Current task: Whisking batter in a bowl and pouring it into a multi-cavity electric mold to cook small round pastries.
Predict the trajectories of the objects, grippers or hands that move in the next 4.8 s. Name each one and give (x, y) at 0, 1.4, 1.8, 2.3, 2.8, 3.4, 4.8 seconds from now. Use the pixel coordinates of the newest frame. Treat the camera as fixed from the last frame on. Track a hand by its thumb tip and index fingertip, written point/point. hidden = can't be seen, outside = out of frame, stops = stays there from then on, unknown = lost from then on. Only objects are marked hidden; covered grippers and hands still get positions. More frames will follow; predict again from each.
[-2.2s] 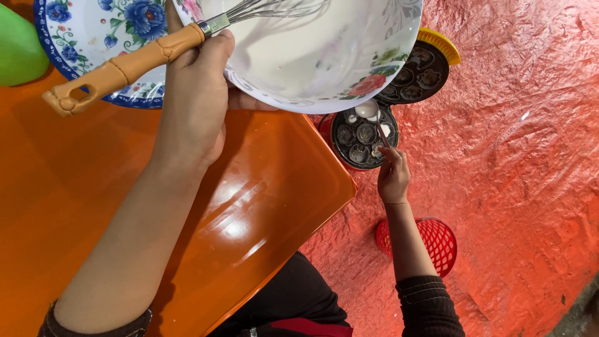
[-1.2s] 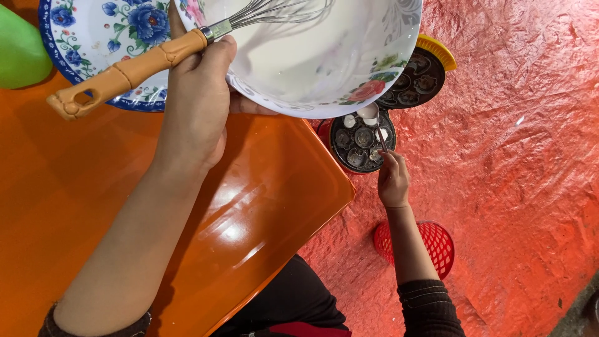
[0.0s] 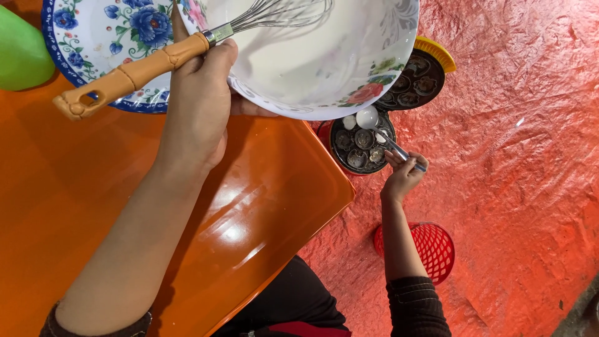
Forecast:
white floral mixing bowl: (305, 49) (344, 56) (352, 72) (318, 50) (295, 47) (296, 53) (299, 51)
wire whisk with bamboo-style handle: (217, 35) (271, 65) (284, 89) (252, 61) (214, 39) (219, 42) (224, 41)
metal ladle: (390, 143) (429, 106) (413, 116) (494, 106) (448, 144) (398, 158) (388, 159)
left hand: (230, 48)/(176, 2) (270, 74)/(239, 13) (283, 95)/(257, 31) (259, 73)/(222, 15) (226, 50)/(168, 13) (231, 51)/(175, 11) (232, 54)/(177, 3)
right hand: (413, 157)/(410, 155) (484, 161)/(475, 158) (491, 102)/(476, 107) outside/(597, 102) (490, 155)/(486, 149) (407, 180)/(401, 174) (392, 180)/(389, 172)

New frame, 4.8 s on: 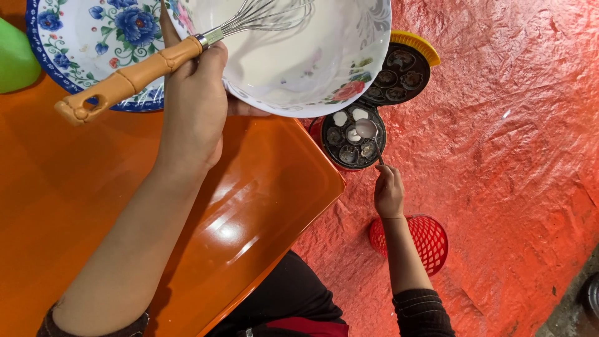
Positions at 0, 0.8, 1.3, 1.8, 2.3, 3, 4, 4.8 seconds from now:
white floral mixing bowl: (284, 45) (285, 44) (286, 43) (289, 43) (338, 49) (337, 52) (292, 51) (282, 50)
wire whisk with bamboo-style handle: (210, 37) (212, 39) (213, 38) (225, 47) (261, 54) (270, 54) (221, 32) (212, 29)
metal ladle: (378, 153) (394, 157) (390, 159) (469, 133) (406, 111) (428, 90) (478, 117) (361, 154)
left hand: (218, 49)/(162, 1) (221, 50)/(163, 9) (222, 51)/(165, 4) (231, 53)/(187, 4) (258, 61)/outside (263, 66)/(226, 7) (221, 46)/(172, 1) (214, 44)/outside
right hand: (383, 173)/(380, 166) (417, 174)/(415, 170) (410, 178)/(410, 173) (505, 164)/(506, 161) (493, 157)/(478, 156) (473, 144)/(458, 141) (541, 125)/(538, 115) (374, 167)/(372, 165)

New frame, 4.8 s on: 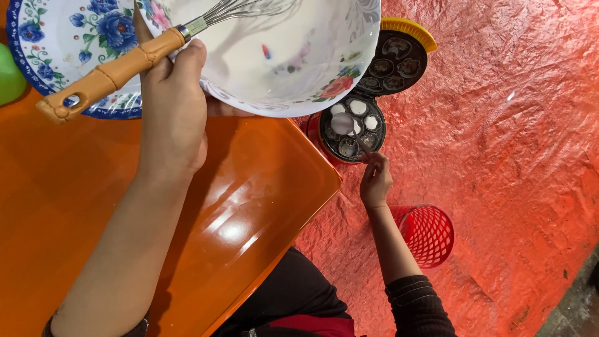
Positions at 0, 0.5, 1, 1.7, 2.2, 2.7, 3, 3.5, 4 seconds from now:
white floral mixing bowl: (267, 45) (265, 45) (266, 44) (266, 44) (268, 43) (268, 45) (270, 44) (277, 49) (325, 56)
wire whisk with bamboo-style handle: (192, 28) (190, 27) (191, 28) (192, 27) (196, 29) (195, 29) (198, 30) (210, 37) (259, 58)
metal ladle: (360, 146) (359, 146) (361, 145) (360, 146) (366, 142) (366, 142) (371, 145) (426, 143) (453, 106)
left hand: (194, 43)/(141, 0) (193, 43)/(144, 2) (193, 43)/(142, 2) (194, 42)/(143, 3) (198, 44)/(154, 6) (197, 43)/(144, 2) (198, 45)/(162, 7) (211, 53)/(161, 6) (250, 71)/(216, 20)
right hand: (374, 159)/(372, 157) (369, 166)/(364, 159) (370, 165)/(364, 159) (371, 164)/(364, 161) (385, 161)/(379, 159) (385, 162)/(380, 160) (397, 163)/(393, 160) (457, 168)/(452, 162) (542, 152)/(528, 152)

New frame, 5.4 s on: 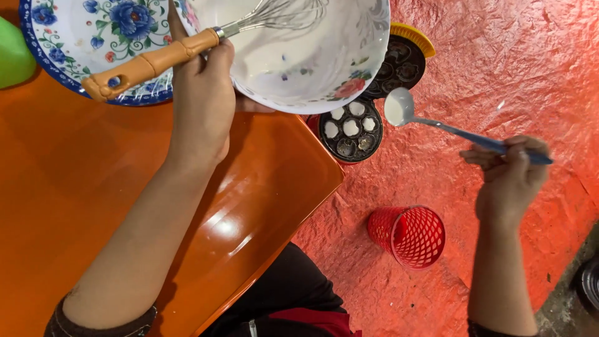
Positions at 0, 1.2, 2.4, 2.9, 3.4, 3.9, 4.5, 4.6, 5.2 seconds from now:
metal ladle: (461, 134) (371, 166) (379, 163) (375, 165) (371, 164) (375, 161) (376, 166) (374, 167) (378, 161)
right hand: (516, 146)/(509, 143) (387, 192)/(381, 186) (390, 186)/(387, 180) (386, 189)/(382, 184) (380, 186)/(378, 181) (384, 184)/(381, 178) (385, 189)/(382, 184) (383, 190)/(381, 184) (386, 183)/(383, 178)

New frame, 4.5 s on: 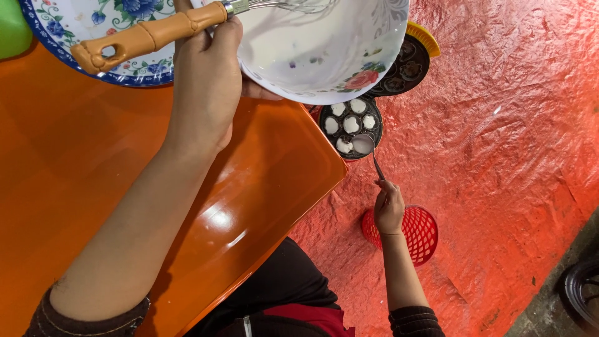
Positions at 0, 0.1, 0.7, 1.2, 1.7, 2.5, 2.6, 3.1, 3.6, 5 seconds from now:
white floral mixing bowl: (309, 40) (308, 39) (309, 39) (308, 39) (308, 40) (307, 39) (308, 39) (312, 38) (361, 41) (117, 207)
wire whisk with bamboo-style handle: (236, 7) (236, 6) (236, 6) (235, 7) (235, 7) (238, 9) (239, 9) (252, 22) (293, 46) outside
metal ladle: (376, 165) (375, 165) (378, 159) (378, 158) (373, 166) (380, 167) (384, 168) (447, 162) (439, 128) (302, 129)
left hand: (232, 24)/outside (232, 23)/outside (232, 24)/outside (231, 26)/outside (232, 24)/outside (233, 27)/outside (233, 28)/outside (249, 35)/outside (286, 55)/outside outside
right hand: (384, 188)/(382, 183) (382, 189)/(380, 182) (385, 182)/(383, 176) (385, 181)/(382, 174) (380, 189)/(378, 181) (406, 186)/(402, 183) (410, 189)/(407, 185) (479, 191)/(477, 185) (506, 182)/(493, 175) (365, 158)/(351, 148)

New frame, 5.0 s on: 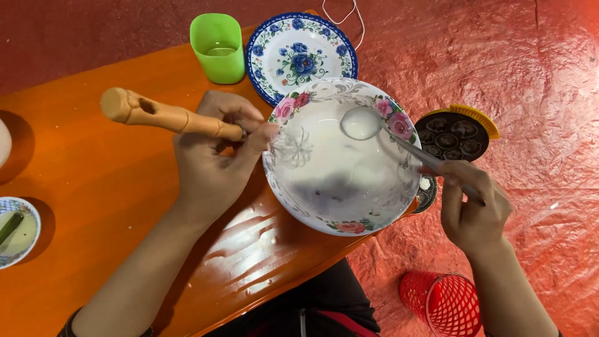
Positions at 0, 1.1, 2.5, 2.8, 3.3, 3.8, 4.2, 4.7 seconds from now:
white floral mixing bowl: (342, 156) (342, 156) (376, 158) (402, 158) (431, 150) (412, 127) (379, 132) (372, 134)
wire whisk with bamboo-style handle: (241, 135) (253, 156) (291, 168) (329, 159) (342, 122) (322, 104) (286, 122) (284, 125)
metal ladle: (415, 151) (387, 172) (419, 203) (430, 213) (485, 185) (561, 209) (462, 216) (458, 217)
left hand: (271, 126)/(253, 123) (282, 133)/(281, 115) (325, 124)/(340, 98) (360, 118)/(372, 94) (380, 96)/(385, 91) (361, 83)/(368, 77) (327, 98)/(323, 88) (320, 102)/(317, 92)
right hand: (456, 174)/(447, 166) (438, 188)/(422, 180) (445, 263)/(447, 253) (467, 251)/(455, 250) (550, 185)/(535, 185) outside (486, 235)/(483, 232) (473, 239)/(468, 235)

